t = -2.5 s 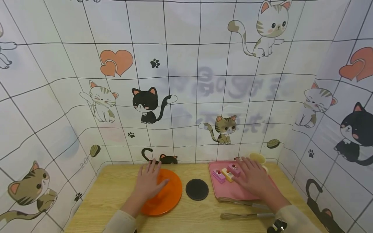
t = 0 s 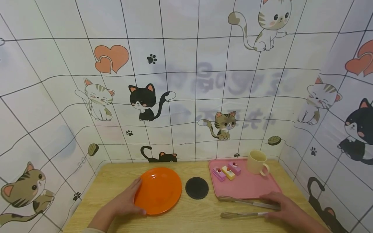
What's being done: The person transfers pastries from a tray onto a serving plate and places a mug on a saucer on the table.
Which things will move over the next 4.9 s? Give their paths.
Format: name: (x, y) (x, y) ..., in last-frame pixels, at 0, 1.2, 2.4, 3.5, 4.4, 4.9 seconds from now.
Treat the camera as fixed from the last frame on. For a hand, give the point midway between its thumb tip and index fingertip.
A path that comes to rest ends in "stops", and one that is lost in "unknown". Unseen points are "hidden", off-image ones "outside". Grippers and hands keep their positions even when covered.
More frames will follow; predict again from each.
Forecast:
metal tongs with white handles: (251, 208) (247, 207) (243, 188) (241, 185) (239, 184) (238, 184)
right hand: (264, 207) (260, 211) (257, 199) (254, 198) stops

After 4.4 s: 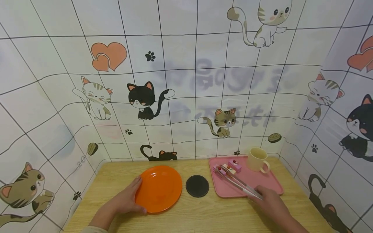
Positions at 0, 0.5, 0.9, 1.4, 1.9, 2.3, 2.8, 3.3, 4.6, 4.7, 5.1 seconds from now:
metal tongs with white handles: (239, 183) (238, 182) (238, 181) (235, 180) (231, 179) (224, 177) (216, 175) (209, 176) (191, 176) (189, 177) (185, 177)
pink cake slice with red topping: (220, 171) (220, 170) (219, 169) (216, 167) (211, 166) (203, 165) (196, 165) (189, 167) (171, 169) (170, 170) (165, 172)
right hand: (253, 197) (253, 197) (252, 195) (250, 193) (246, 191) (239, 188) (232, 187) (224, 187) (204, 185) (204, 185) (199, 185)

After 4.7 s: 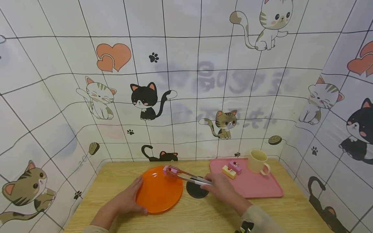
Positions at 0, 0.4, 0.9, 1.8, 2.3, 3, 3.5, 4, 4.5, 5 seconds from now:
metal tongs with white handles: (190, 177) (185, 178) (182, 178) (179, 179) (179, 179) (186, 177) (195, 177) (209, 176) (226, 174) (235, 176)
pink cake slice with red topping: (171, 170) (166, 172) (164, 173) stops
right hand: (204, 186) (200, 186) (197, 185) (195, 186) (194, 186) (200, 185) (210, 185) (223, 185) (238, 184) (249, 187)

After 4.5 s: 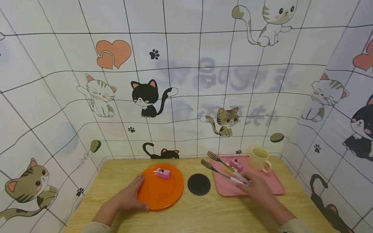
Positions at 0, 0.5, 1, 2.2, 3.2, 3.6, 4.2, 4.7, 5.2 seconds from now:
metal tongs with white handles: (227, 172) (237, 173) (243, 175) (248, 179) (248, 179) (247, 177) (239, 177) (232, 178) (222, 179)
yellow cake slice with red topping: (230, 170) (230, 170) (230, 170) (230, 170) (231, 168) (229, 167) (222, 167) (214, 168) (204, 170)
right hand: (240, 182) (250, 185) (256, 186) (260, 189) (261, 192) (260, 191) (254, 189) (247, 188) (237, 189)

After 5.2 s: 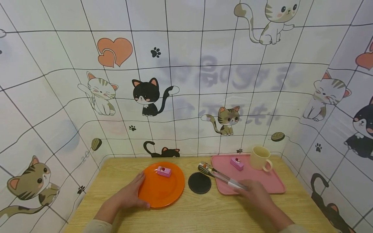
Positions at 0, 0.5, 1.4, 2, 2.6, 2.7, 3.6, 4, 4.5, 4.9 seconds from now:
metal tongs with white handles: (223, 177) (217, 177) (201, 179) (191, 179) (183, 179) (181, 179) (173, 179) stops
yellow cake slice with red topping: (205, 168) (199, 168) (183, 172) (173, 173) (164, 174) (164, 174) (157, 175) stops
right hand: (237, 188) (231, 187) (217, 187) (207, 186) (199, 186) (197, 186) (189, 185) stops

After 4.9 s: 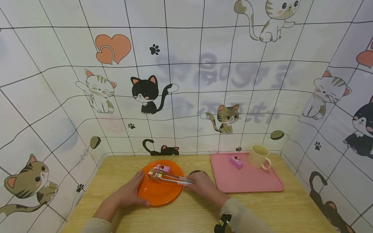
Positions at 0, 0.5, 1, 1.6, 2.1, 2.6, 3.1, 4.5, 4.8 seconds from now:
metal tongs with white handles: (171, 179) (172, 178) (173, 178) (184, 177) (197, 174) (211, 172) (226, 169) (255, 170) (255, 172)
right hand: (186, 185) (186, 185) (187, 186) (197, 186) (211, 183) (224, 181) (238, 181) (264, 178) (266, 181)

